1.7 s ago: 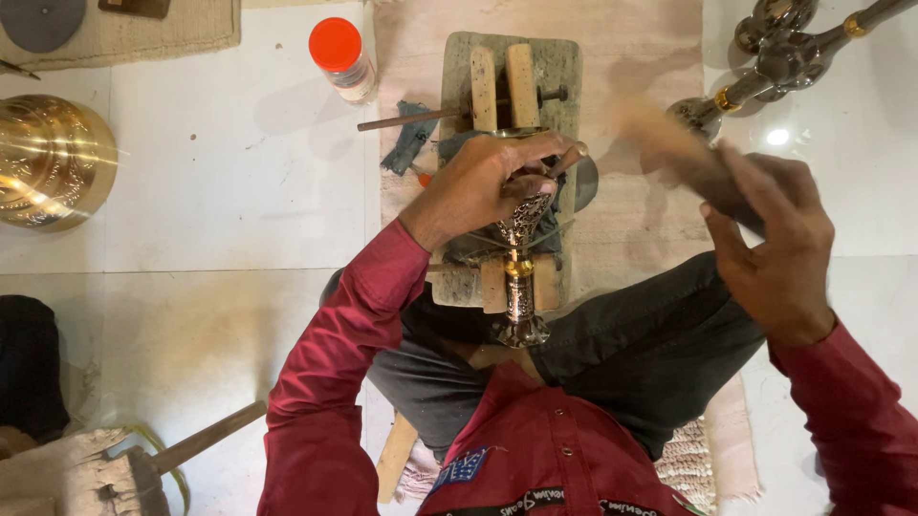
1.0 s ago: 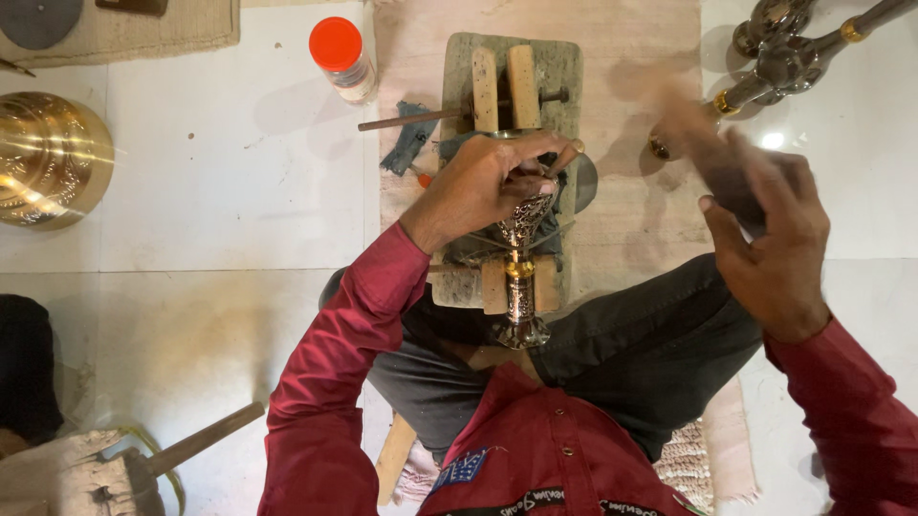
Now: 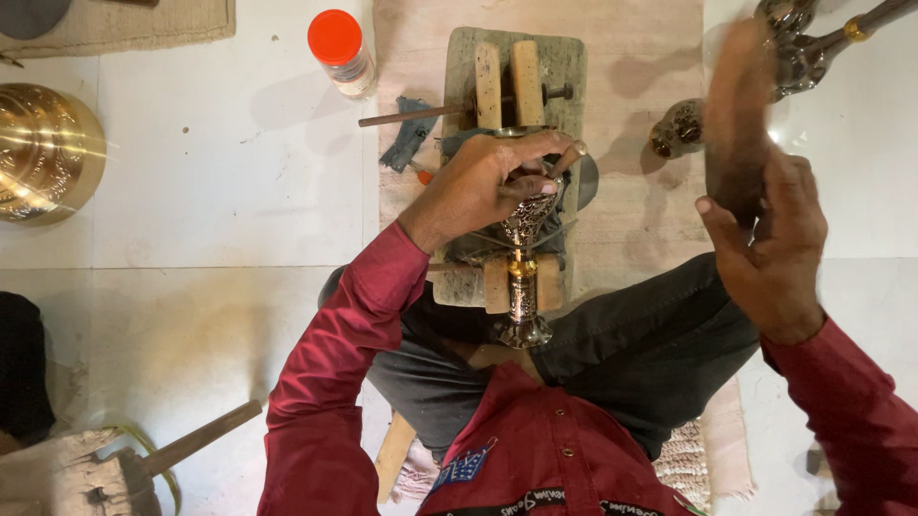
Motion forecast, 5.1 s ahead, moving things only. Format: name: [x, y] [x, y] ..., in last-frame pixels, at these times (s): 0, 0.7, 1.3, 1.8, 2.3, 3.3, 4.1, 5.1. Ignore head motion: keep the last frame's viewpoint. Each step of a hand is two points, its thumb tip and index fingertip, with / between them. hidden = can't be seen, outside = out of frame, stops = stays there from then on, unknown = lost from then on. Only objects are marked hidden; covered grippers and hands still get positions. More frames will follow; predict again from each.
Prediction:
flat wooden mallet stick: [737, 136] [706, 162] [698, 168] [694, 169] [708, 161] [731, 153] [695, 166] [681, 166]
small engraving chisel: [564, 162] [561, 164] [550, 172] [553, 170] [554, 169] [550, 171] [541, 173] [541, 173]
left hand: [552, 190]/[576, 134] [548, 191]/[575, 140] [546, 191]/[568, 147] [545, 192]/[566, 144] [539, 192]/[566, 146] [535, 194]/[561, 149] [530, 189]/[555, 145] [527, 194]/[549, 152]
right hand: [707, 196]/[730, 140] [717, 198]/[728, 144] [723, 189]/[721, 143] [716, 203]/[709, 142] [721, 192]/[742, 134] [717, 193]/[708, 138] [719, 194]/[705, 145] [715, 192]/[714, 133]

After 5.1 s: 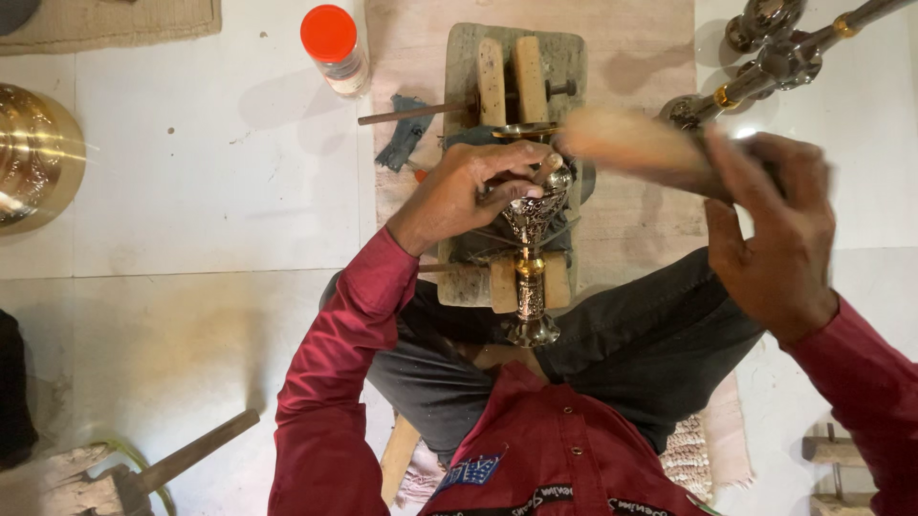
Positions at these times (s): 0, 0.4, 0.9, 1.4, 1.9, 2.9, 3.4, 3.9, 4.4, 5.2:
flat wooden mallet stick: [688, 163] [695, 172] [684, 178] [640, 205] [653, 220] [651, 216] [673, 195] [733, 164] [722, 140] [682, 164]
small engraving chisel: [545, 172] [546, 164] [546, 155] [547, 145] [586, 147] [576, 143] [578, 147] [579, 146] [571, 147] [555, 149]
left hand: [531, 193]/[553, 151] [529, 195]/[550, 159] [525, 198]/[543, 161] [544, 167]/[559, 129] [569, 170]/[603, 129] [562, 167]/[594, 119] [565, 173]/[597, 130] [562, 170]/[596, 124] [555, 175]/[585, 138] [538, 172]/[572, 132]
right hand: [722, 189]/[724, 130] [716, 185]/[701, 147] [696, 189]/[683, 157] [654, 250]/[659, 187] [652, 253]/[660, 197] [662, 245]/[666, 186] [688, 225]/[685, 170] [719, 198]/[730, 134] [702, 203]/[730, 135] [688, 209]/[704, 144]

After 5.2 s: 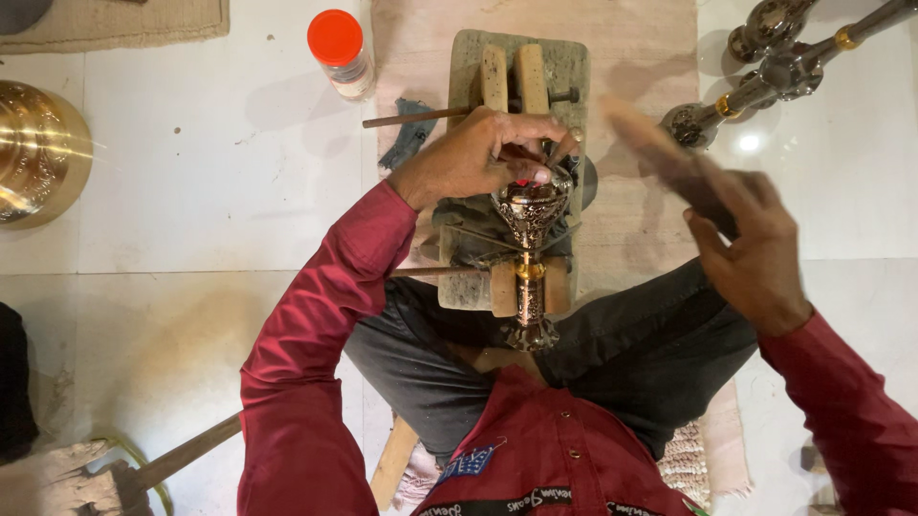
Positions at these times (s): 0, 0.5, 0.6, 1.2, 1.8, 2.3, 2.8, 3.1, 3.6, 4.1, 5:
flat wooden mallet stick: [683, 172] [680, 167] [668, 174] [761, 124] [663, 207] [708, 154] [722, 91] [701, 105] [723, 91] [702, 115] [694, 117]
left hand: [540, 177]/[573, 138] [541, 177]/[569, 135] [539, 178]/[563, 138] [534, 180]/[561, 138] [564, 172]/[578, 128] [556, 169]/[553, 110] [559, 169]/[563, 115] [558, 169]/[563, 117] [559, 171]/[568, 123] stops
right hand: [689, 217]/[704, 153] [714, 203]/[700, 149] [702, 215]/[683, 160] [720, 179]/[725, 132] [683, 241]/[671, 183] [715, 177]/[694, 134] [730, 137]/[715, 72] [725, 143]/[718, 73] [720, 145]/[722, 77] [716, 144]/[720, 81] [712, 152]/[708, 96]

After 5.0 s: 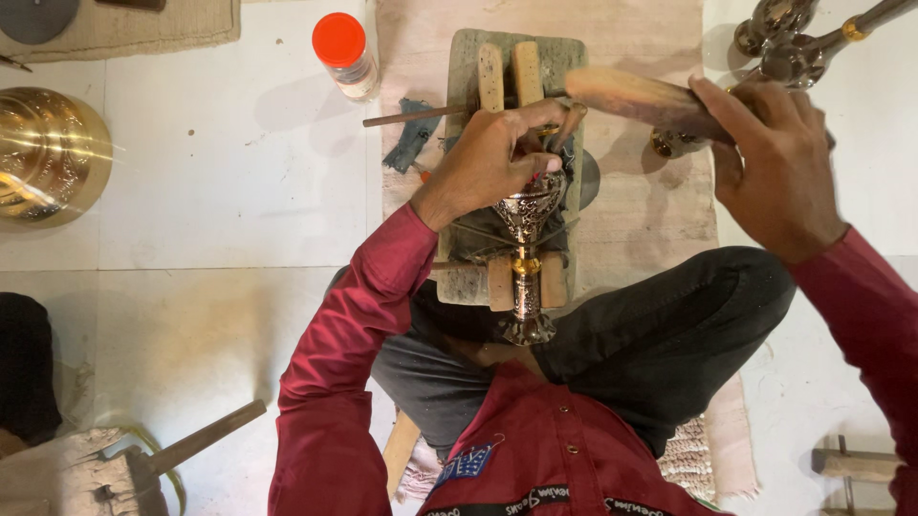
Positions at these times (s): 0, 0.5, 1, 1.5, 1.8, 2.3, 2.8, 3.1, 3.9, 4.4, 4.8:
flat wooden mallet stick: [691, 110] [680, 106] [705, 81] [704, 89] [693, 100] [726, 71] [675, 124] [678, 115] [715, 72] [686, 91] [723, 75]
small engraving chisel: [562, 136] [552, 135] [554, 138] [558, 137] [560, 139] [561, 139] [553, 138] [543, 140] [547, 144] stops
left hand: [558, 165]/[570, 115] [550, 164]/[553, 106] [553, 164]/[560, 107] [553, 166]/[568, 112] [555, 167]/[572, 112] [552, 169]/[572, 114] [548, 166]/[563, 117] [542, 169]/[551, 124] [543, 170]/[558, 124] [543, 172]/[561, 123] [540, 170]/[563, 117]
right hand: [711, 145]/[704, 89] [699, 137]/[687, 76] [697, 127]/[699, 56] [705, 128]/[698, 74] [700, 134]/[700, 71] [702, 129]/[705, 76] [690, 158]/[674, 102] [693, 139]/[669, 93] [704, 120]/[704, 54] [710, 115]/[692, 63] [712, 118]/[699, 69]

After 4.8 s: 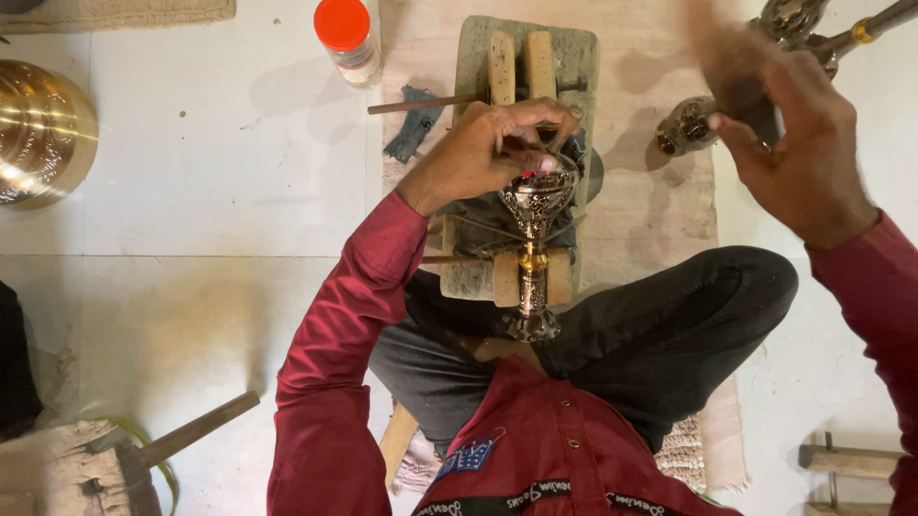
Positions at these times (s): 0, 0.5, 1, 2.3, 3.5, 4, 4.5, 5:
flat wooden mallet stick: [739, 75] [707, 101] [674, 132] [723, 76] [708, 82] [681, 116] [594, 151] [582, 160]
small engraving chisel: [559, 140] [558, 140] [543, 138] [548, 143] [550, 143] [546, 135] [459, 112] [467, 114]
left hand: [547, 165]/[573, 112] [552, 164]/[575, 117] [542, 164]/[556, 113] [543, 167]/[560, 117] [537, 167]/[564, 120] [537, 152]/[549, 120] [463, 118]/[449, 101] [476, 117]/[459, 94]
right hand: [724, 118]/[716, 67] [732, 119]/[722, 69] [702, 157]/[681, 102] [726, 109]/[703, 60] [721, 113]/[723, 50] [712, 146]/[702, 95] [554, 209]/[586, 167] [529, 202]/[569, 171]

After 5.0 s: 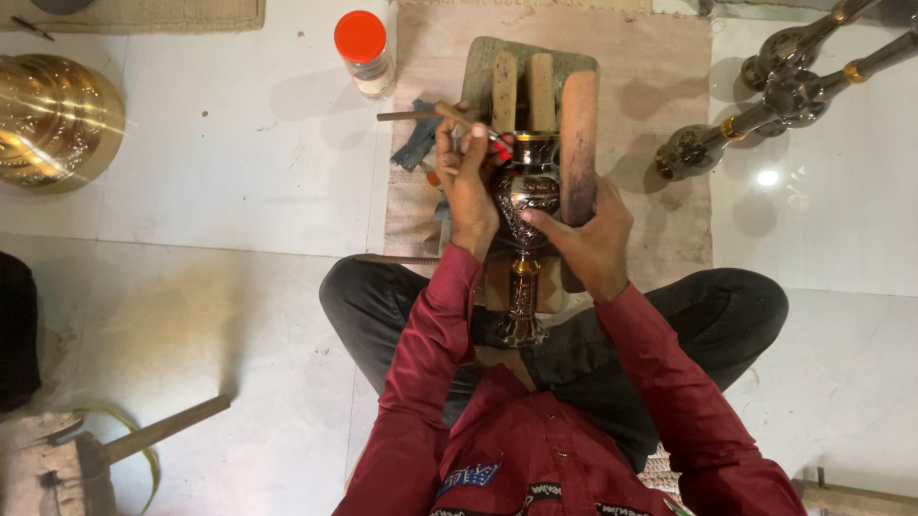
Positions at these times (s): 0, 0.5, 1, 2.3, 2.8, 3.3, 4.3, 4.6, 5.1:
flat wooden mallet stick: [578, 175] [591, 180] [653, 208] [725, 141] [698, 153] [724, 141] [670, 190] stops
small engraving chisel: [472, 126] [491, 133] [547, 141] [568, 149] [569, 148] [571, 150] [565, 150] [572, 151] [559, 150]
left hand: [480, 129]/[466, 108] [502, 140]/[486, 109] [546, 168]/[551, 130] [558, 175]/[577, 123] [557, 173]/[581, 123] [561, 176]/[582, 122] [556, 176]/[581, 126] [559, 176]/[587, 129] [551, 176]/[578, 126]
right hand: [526, 213]/[566, 185] [552, 215]/[564, 185] [635, 232]/[642, 195] [714, 183]/[722, 117] [708, 187]/[723, 128] [709, 185]/[728, 124] [683, 224]/[676, 167] [686, 215]/[680, 161] [686, 226]/[678, 168]

